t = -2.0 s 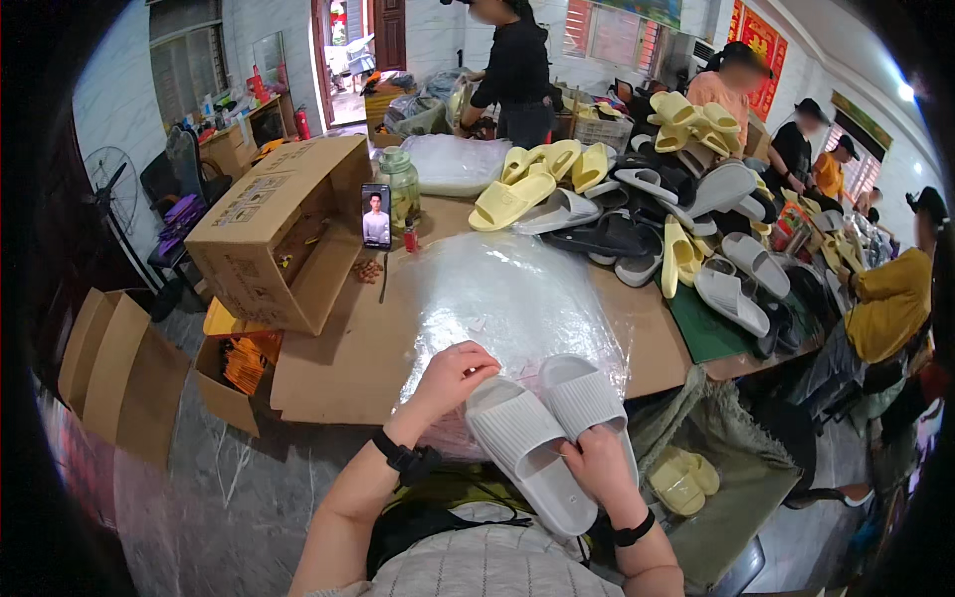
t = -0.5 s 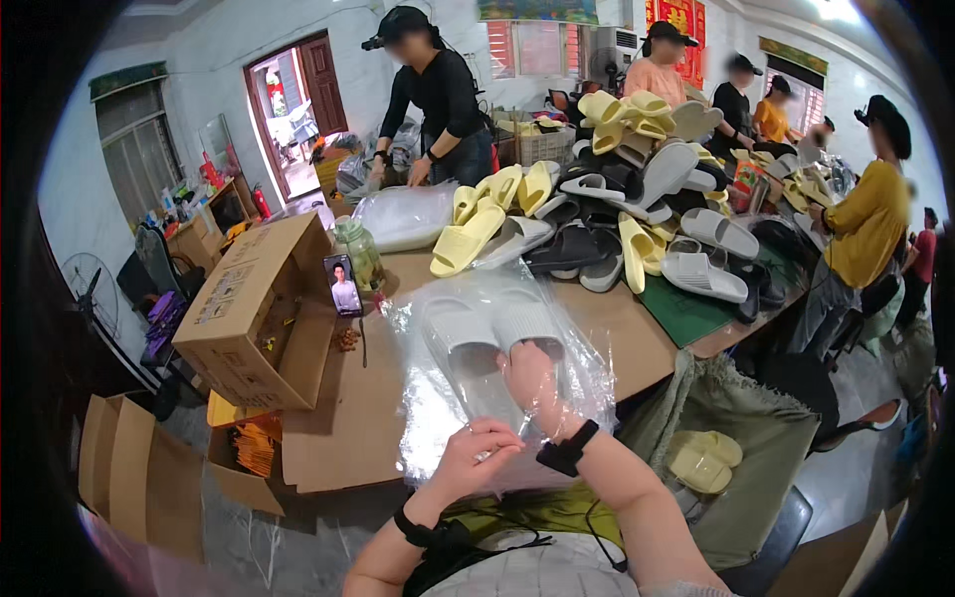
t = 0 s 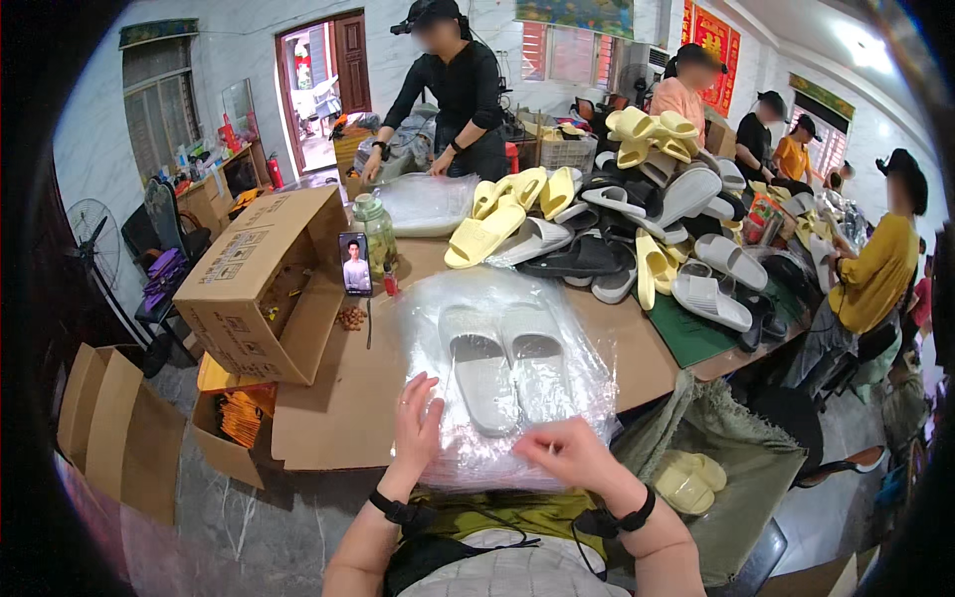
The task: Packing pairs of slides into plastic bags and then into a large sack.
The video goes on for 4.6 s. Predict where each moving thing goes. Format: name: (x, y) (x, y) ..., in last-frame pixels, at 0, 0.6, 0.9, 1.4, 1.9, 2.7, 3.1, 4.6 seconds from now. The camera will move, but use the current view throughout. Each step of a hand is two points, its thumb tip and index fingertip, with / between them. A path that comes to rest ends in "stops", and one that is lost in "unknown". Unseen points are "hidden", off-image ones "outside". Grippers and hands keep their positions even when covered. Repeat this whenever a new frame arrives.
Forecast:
pair of light grey slides: (507, 366) (505, 362) (567, 397) (719, 483) (710, 482) (690, 467) stops
clear plastic bag: (507, 381) (507, 377) (563, 402) (715, 486) (706, 485) (690, 467) stops
stack of clear plastic bags: (500, 373) (500, 373) (500, 373) (500, 373) (500, 373) (494, 383) (505, 394) (506, 387)
large green woven sack: (709, 475) (709, 475) (709, 475) (709, 475) (709, 475) (709, 475) (709, 475) (691, 498)
left hand: (440, 403)/(436, 383) (464, 413)/(441, 380) (465, 414)/(451, 388) (455, 416)/(444, 389) (452, 413)/(443, 388) (410, 384)/(398, 371) (422, 389)/(400, 367) (450, 405)/(454, 379)
right hand: (519, 446)/(520, 438) (507, 356)/(522, 357) (575, 398)/(588, 404) (707, 482)/(705, 481) (710, 492)/(711, 488) (556, 345)/(582, 340) (576, 409)/(592, 408) (607, 489)/(603, 478)

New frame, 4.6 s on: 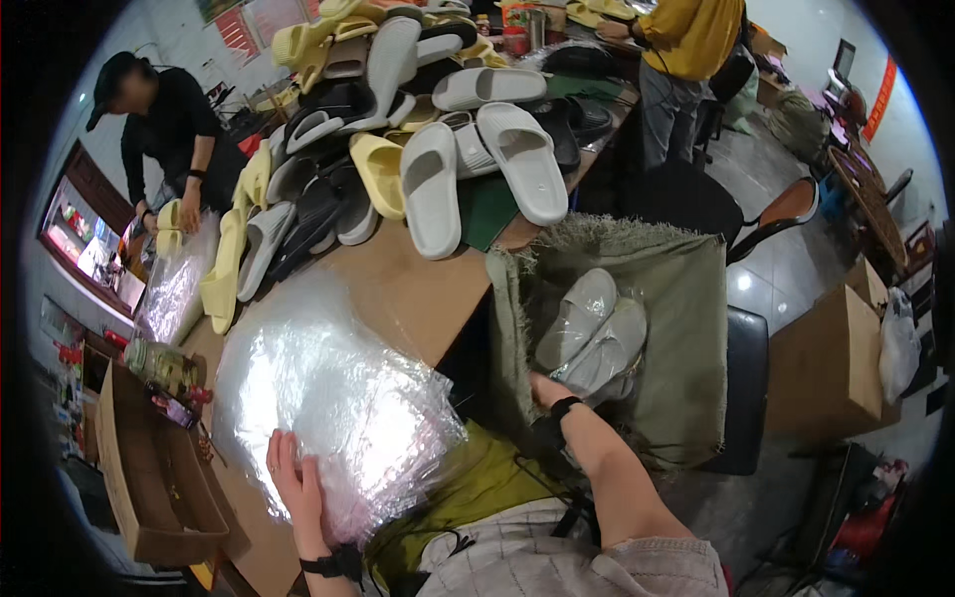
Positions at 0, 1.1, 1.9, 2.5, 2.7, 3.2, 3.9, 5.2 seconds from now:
large green woven sack: (627, 343) (611, 325) (632, 348) (627, 345) (609, 340) (621, 346) (514, 366) (514, 366)
pair of light grey slides: (477, 175) (477, 175) (477, 175) (477, 175) (477, 175) (477, 175) (477, 175) (320, 326)
right hand: (540, 382)/(529, 375) (622, 265)/(600, 254) (551, 428)/(555, 430) (543, 386)/(543, 390) (552, 307)/(543, 312) (528, 375)/(536, 372) (447, 230)/(459, 198) (331, 323)/(320, 313)

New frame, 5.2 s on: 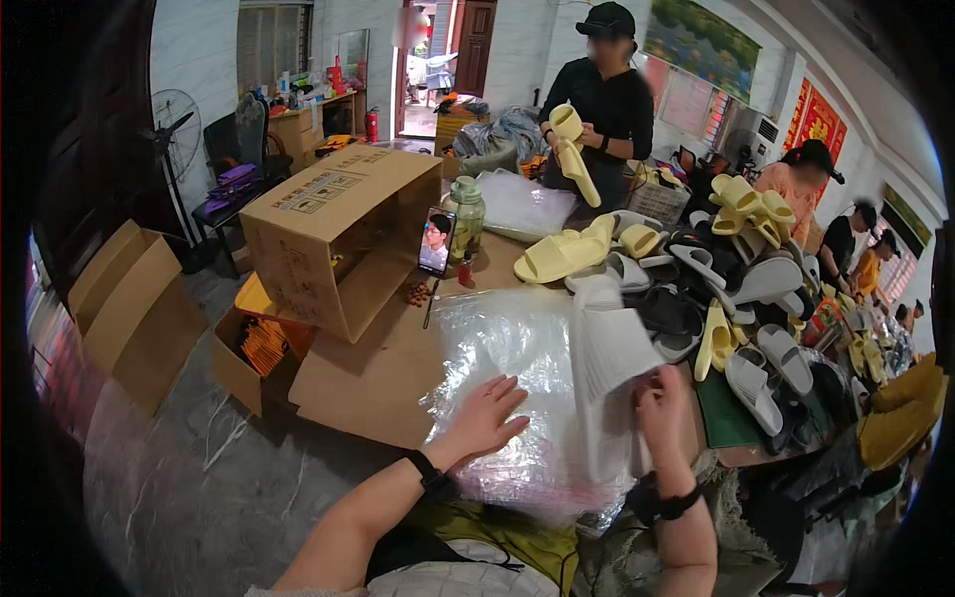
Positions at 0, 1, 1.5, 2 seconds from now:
pair of light grey slides: (615, 373) (556, 405) stops
left hand: (524, 420)/(522, 393) (413, 305)/(413, 294) (419, 295)/(413, 292) (476, 568)/(507, 564)
right hand: (642, 389)/(644, 377) (556, 393)/(577, 382) stops

